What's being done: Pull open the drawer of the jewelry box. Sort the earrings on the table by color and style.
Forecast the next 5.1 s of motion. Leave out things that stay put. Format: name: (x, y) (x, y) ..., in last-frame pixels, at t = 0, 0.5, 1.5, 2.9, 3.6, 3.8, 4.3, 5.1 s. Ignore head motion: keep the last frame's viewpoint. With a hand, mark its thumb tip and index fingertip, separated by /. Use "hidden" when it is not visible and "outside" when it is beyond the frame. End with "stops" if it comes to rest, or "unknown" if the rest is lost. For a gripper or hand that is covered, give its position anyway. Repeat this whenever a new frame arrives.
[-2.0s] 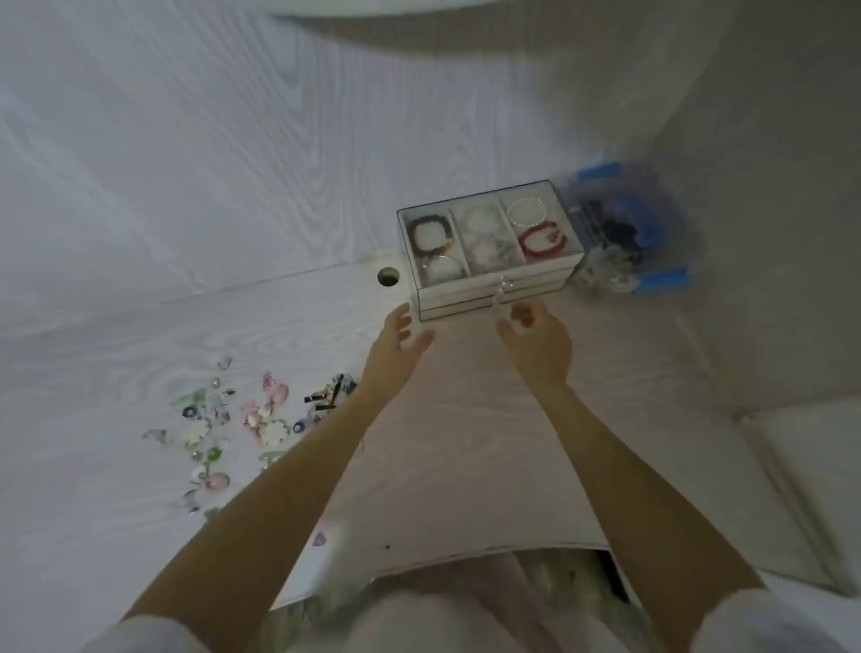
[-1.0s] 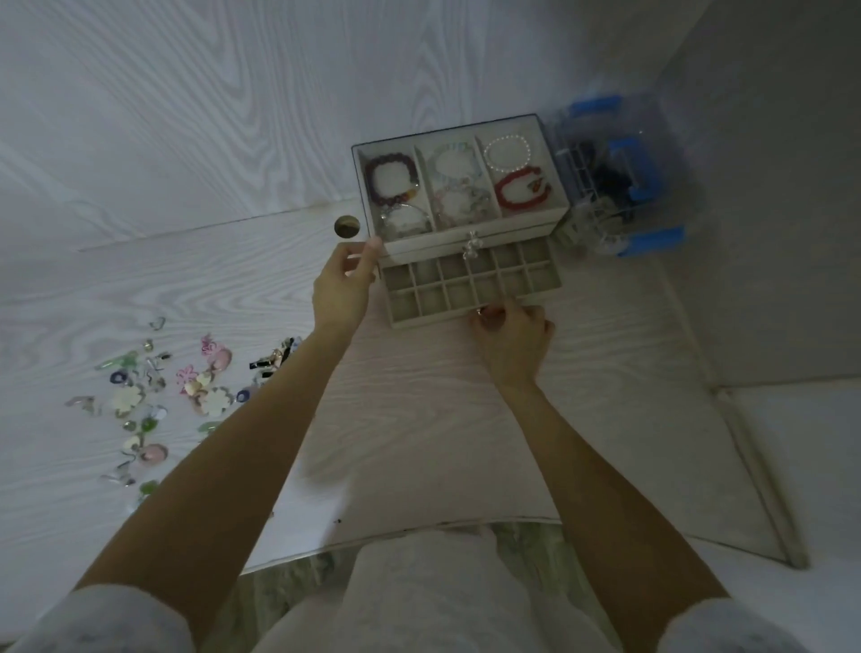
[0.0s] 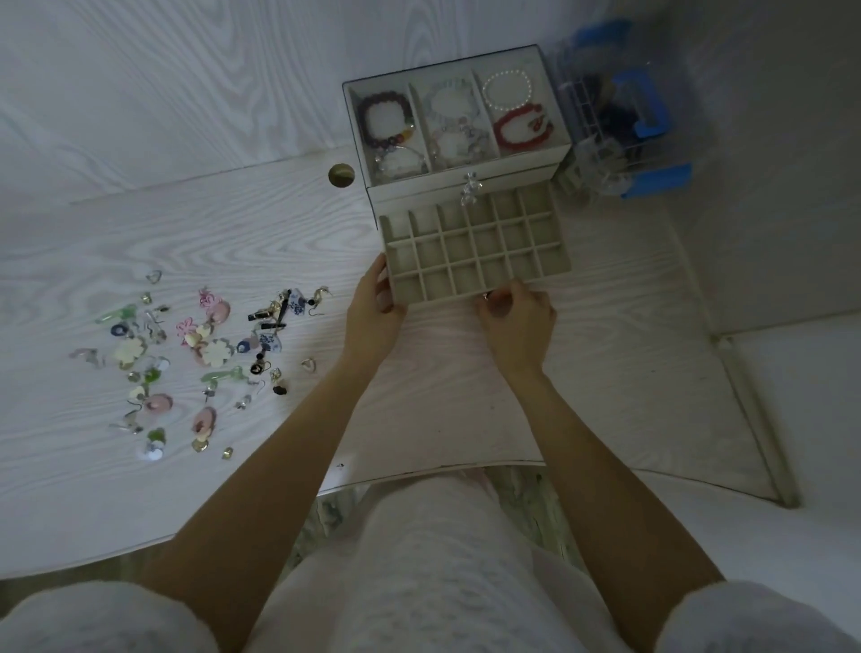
pink oval earring: (157, 403) (157, 403) hidden (281, 389) (352, 360) stops
pink oval earring: (195, 338) (195, 338) (195, 338) (341, 363) (376, 355) (374, 349) hidden hidden
pink oval earring: (203, 423) (203, 423) (203, 423) (203, 423) (203, 423) (203, 423) (200, 415) (195, 402)
pink oval earring: (218, 312) (218, 312) (218, 312) (218, 312) (218, 312) (218, 312) (218, 312) (200, 309)
left hand: (399, 308)/(405, 255) (317, 324)/(316, 296) (200, 415)/(175, 398) (287, 388)/(288, 381) (350, 369)/(348, 345) (363, 366)/(352, 339) (240, 381)/(236, 359) (195, 411)/(183, 394)
right hand: (478, 299)/(492, 302) (434, 319)/(443, 317) (226, 358)/(222, 343) (328, 371)/(322, 363) (376, 365)/(366, 345) (379, 358)/(367, 334) (305, 338)/(287, 317) (199, 313)/(186, 307)

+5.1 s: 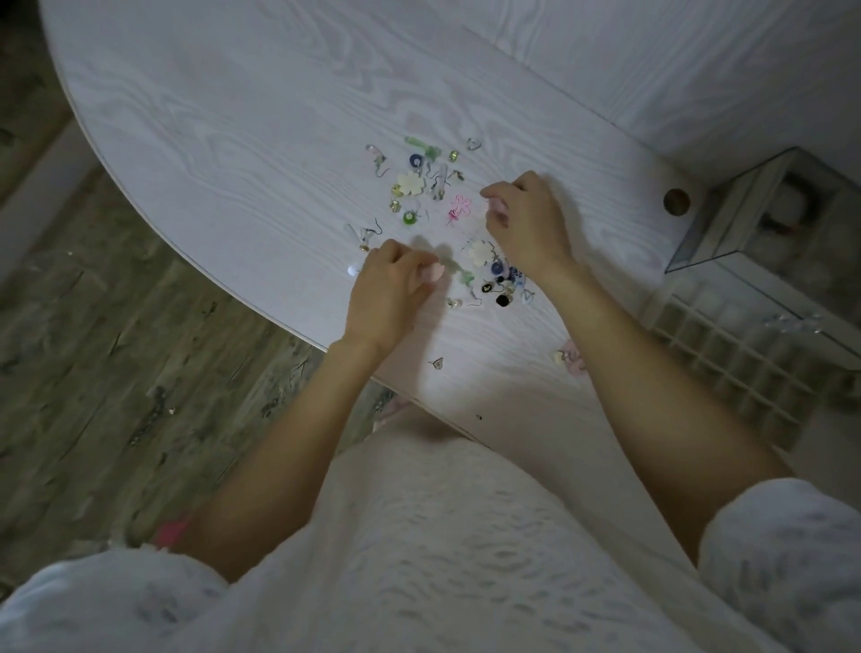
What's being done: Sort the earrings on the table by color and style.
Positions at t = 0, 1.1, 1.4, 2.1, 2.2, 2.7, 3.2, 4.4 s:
pink oval earring: (432, 272) (511, 366) (506, 356) stops
pink oval earring: (496, 206) (536, 372) (528, 369) (522, 364) stops
white flower earring with blue bead: (410, 180) (410, 180) (410, 180) (410, 180) (410, 180) (410, 180) (412, 178) (581, 296)
white flower earring with blue bead: (479, 254) (479, 254) (479, 254) (479, 254) (479, 254) (479, 254) (468, 245) (591, 310)
left hand: (432, 280)/(432, 259) (521, 363)/(510, 360) (508, 347)/(501, 343) (481, 309)/(486, 286) (470, 282)/(475, 252) (471, 267)/(460, 247) (420, 186)/(409, 161) (577, 315)/(589, 291)
right hand: (496, 209)/(485, 194) (526, 372)/(533, 368) (524, 372)/(534, 358) (549, 347)/(544, 326) (544, 318)/(537, 299) (512, 265)/(509, 248) (482, 245)/(473, 235) (608, 314)/(617, 295)

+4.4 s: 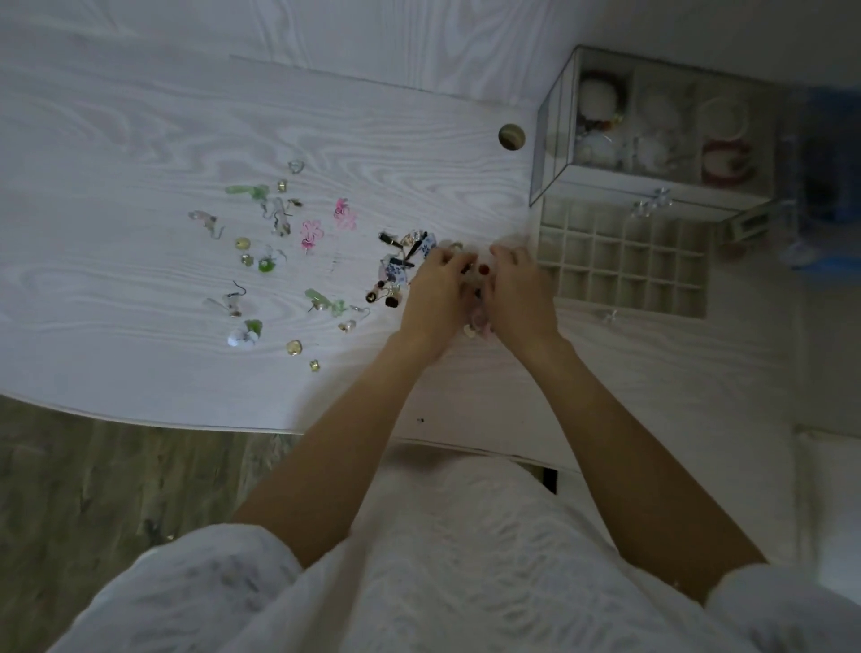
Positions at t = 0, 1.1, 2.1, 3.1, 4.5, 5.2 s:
white flower earring with blue bead: (464, 263) hidden hidden hidden (484, 289) (484, 289)
black ribbon earring with blue checks: (397, 264) (397, 268) (390, 249) (371, 242) (542, 368) (547, 359)
black ribbon earring with blue checks: (422, 244) (429, 244) (437, 221) (423, 246) (569, 370) (568, 356)
left hand: (467, 283)/(469, 255) (402, 287)/(395, 263) (367, 248)/(363, 245) (363, 235)/(371, 214) (535, 379)/(551, 368) (541, 372)/(543, 330)
right hand: (492, 269)/(494, 248) (425, 246)/(438, 231) (430, 223)/(423, 217) (423, 241)/(423, 244) (574, 372)/(573, 351) (573, 373)/(568, 332)

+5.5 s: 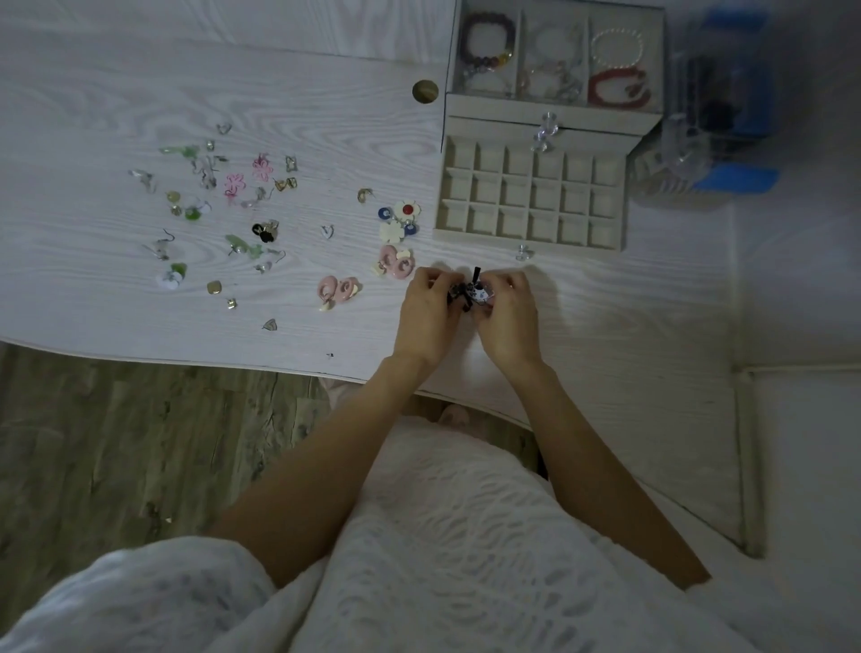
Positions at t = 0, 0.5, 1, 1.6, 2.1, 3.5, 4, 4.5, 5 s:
white flower earring with blue bead: (389, 228) (389, 228) (369, 218) (346, 207) (321, 226) (411, 332) (406, 314) stops
white flower earring with blue bead: (408, 213) (408, 213) (408, 213) (393, 213) (386, 221) (438, 331) (427, 311) (426, 309) hidden
left hand: (455, 299)/(455, 275) (394, 268)/(403, 258) (315, 235)/(316, 211) (338, 232)/(345, 218) (309, 207)/(315, 218) (406, 342)/(414, 299) (398, 323)/(401, 288) (388, 318)/(390, 289) (221, 270)/(217, 250)
right hand: (483, 306)/(481, 275) (435, 269)/(425, 256) (366, 230)/(360, 206) (387, 206)/(385, 193) (362, 211)/(364, 196) (420, 342)/(432, 310) (412, 326)/(416, 298) (422, 315)/(425, 299) (298, 245)/(282, 227)

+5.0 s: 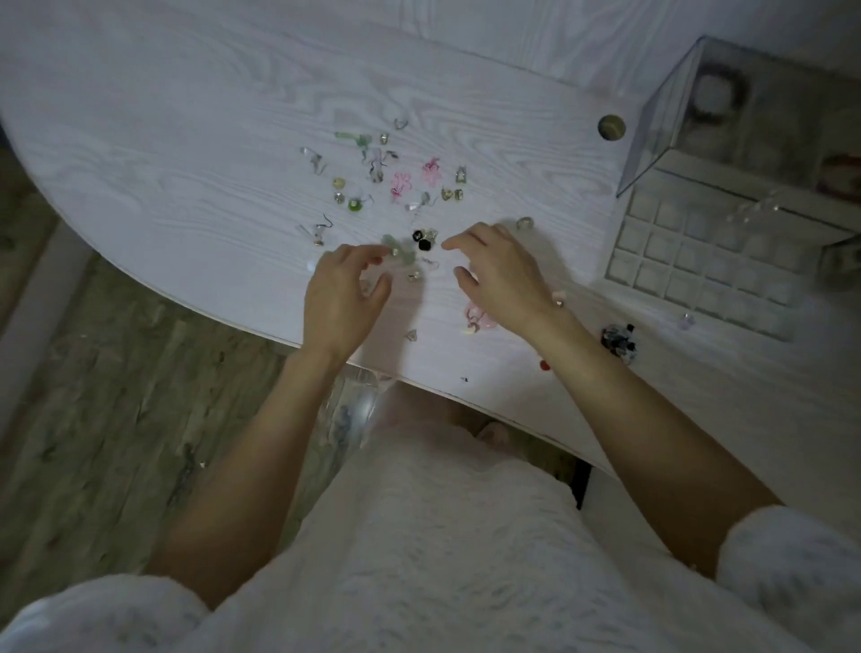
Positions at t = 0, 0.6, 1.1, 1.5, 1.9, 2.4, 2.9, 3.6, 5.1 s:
black square earring: (425, 244) (443, 229) (431, 237) stops
round black and gold stud: (418, 236) (409, 230) (401, 228) hidden hidden hidden hidden hidden hidden
left hand: (385, 274)/(383, 251) (399, 230)/(409, 228) (383, 245)/(384, 224) (440, 233)/(430, 228) (446, 189)/(440, 192) (393, 222)/(394, 219) (387, 226)/(389, 221) (376, 264)/(374, 252) (376, 230)/(372, 234)
right hand: (462, 264)/(448, 241) (465, 228)/(452, 212) (437, 237)/(430, 227) (466, 184)/(458, 160) (470, 182)/(457, 167) (464, 197)/(458, 186) (455, 194)/(446, 184) (371, 188)/(360, 178) (369, 179)/(354, 166)

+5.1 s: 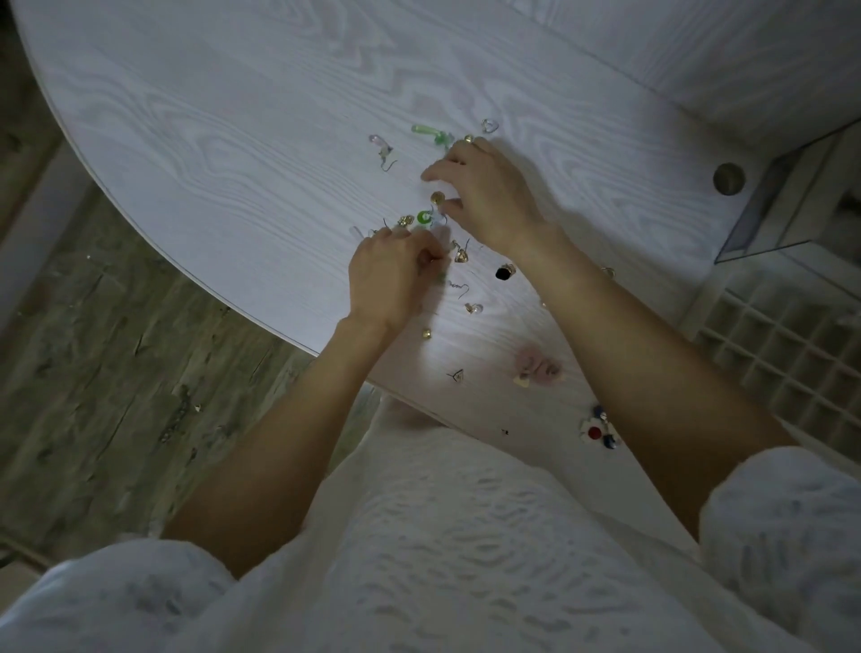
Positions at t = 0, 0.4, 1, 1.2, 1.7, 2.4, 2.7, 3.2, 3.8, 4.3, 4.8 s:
round black and gold stud: hidden hidden (574, 335) (602, 330) (626, 321) hidden hidden hidden (624, 334) stops
round black and gold stud: hidden hidden (645, 352) (631, 330) (633, 323) hidden hidden hidden (634, 332) stops
gold half-hoop earring: (606, 272) (606, 272) (606, 272) (606, 272) (606, 272) (587, 268) (578, 266) (599, 260) (557, 415) (553, 414) (547, 411)
gold half-hoop earring: hidden hidden (558, 252) (558, 252) (558, 252) (558, 252) (558, 252) (540, 246) (542, 425) (539, 419) (536, 414)
left hand: (443, 254)/(437, 256) (432, 256)/(442, 253) (563, 332)/(569, 324) (586, 325)/(597, 327) (611, 315)/(617, 305) (467, 298)/(473, 277) (528, 261)/(536, 233) (542, 247)/(548, 245) (539, 425)/(537, 419) (519, 427)/(521, 414) (526, 418)/(534, 399)
right hand: (444, 190)/(429, 170) (453, 189)/(437, 183) (654, 344)/(634, 343) (640, 325)/(623, 321) (632, 323)/(621, 309) (604, 266)/(607, 249) (584, 268)/(575, 249) (599, 261)/(596, 250) (561, 427)/(559, 412) (561, 423)/(559, 407) (551, 424)/(554, 403)

